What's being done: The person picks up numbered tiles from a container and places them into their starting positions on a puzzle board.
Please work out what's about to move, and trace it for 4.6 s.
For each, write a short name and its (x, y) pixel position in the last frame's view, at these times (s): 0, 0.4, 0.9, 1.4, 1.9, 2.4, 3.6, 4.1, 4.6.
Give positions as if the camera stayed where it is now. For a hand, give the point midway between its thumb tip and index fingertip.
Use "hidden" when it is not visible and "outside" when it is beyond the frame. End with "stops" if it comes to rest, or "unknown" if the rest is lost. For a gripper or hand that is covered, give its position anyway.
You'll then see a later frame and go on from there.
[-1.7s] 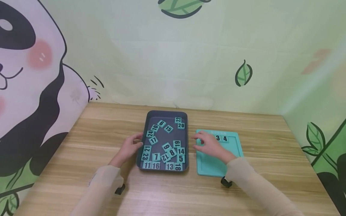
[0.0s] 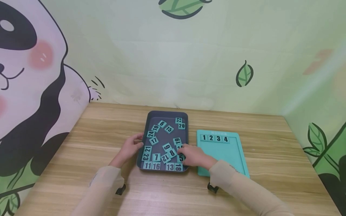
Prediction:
teal number 5 tile: (181, 158) (180, 157) (185, 149) (207, 143) (227, 140) (235, 142) hidden (233, 140) (233, 140)
right hand: (177, 154) (177, 152) (182, 146) (202, 140) (221, 138) (228, 139) (215, 132) (194, 133) (178, 136)

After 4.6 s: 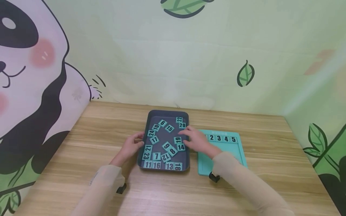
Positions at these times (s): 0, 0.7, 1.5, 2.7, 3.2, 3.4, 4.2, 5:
teal number 6 tile: (167, 146) (167, 146) (163, 146) (170, 138) (191, 133) (199, 133) (206, 143) (205, 143)
right hand: (178, 135) (163, 143) (161, 141) (169, 136) (188, 131) (195, 132) (201, 141) (194, 136)

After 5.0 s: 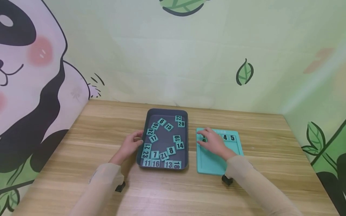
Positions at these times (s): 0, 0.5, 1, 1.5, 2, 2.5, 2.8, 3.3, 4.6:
teal number 7 tile: (155, 155) (155, 155) (155, 155) (155, 154) (155, 153) (164, 149) (179, 142) (200, 136) (211, 143)
right hand: (193, 135) (175, 136) (159, 145) (154, 149) (155, 150) (163, 145) (177, 139) (195, 134) (205, 140)

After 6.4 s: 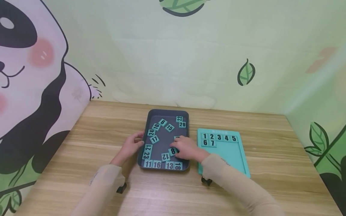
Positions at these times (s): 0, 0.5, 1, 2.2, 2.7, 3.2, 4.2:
teal number 8 tile: (173, 151) (173, 148) (191, 137) (220, 144) (220, 143) hidden hidden
right hand: (170, 147) (171, 145) (187, 135) (215, 141) (212, 139) (200, 130) (167, 120)

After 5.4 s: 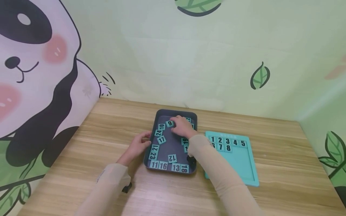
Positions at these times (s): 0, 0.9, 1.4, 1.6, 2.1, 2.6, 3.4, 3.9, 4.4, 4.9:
teal number 9 tile: (170, 124) (170, 130) (170, 130) (172, 129) (189, 133) (211, 137) (238, 149) stops
right hand: (169, 123) (168, 129) (169, 128) (170, 127) (186, 131) (206, 135) (231, 145) (230, 146) (225, 142) (204, 132)

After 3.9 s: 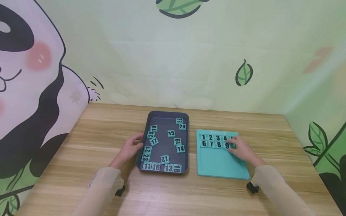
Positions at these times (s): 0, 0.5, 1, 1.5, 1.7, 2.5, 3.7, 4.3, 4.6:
teal number 10 tile: (154, 128) (154, 128) (154, 128) (154, 128) (154, 128) (154, 129) (157, 136) (160, 137) (166, 136)
right hand: (221, 143) (215, 139) (194, 131) (172, 123) (166, 122) (153, 128) (157, 133) (160, 134) (165, 133)

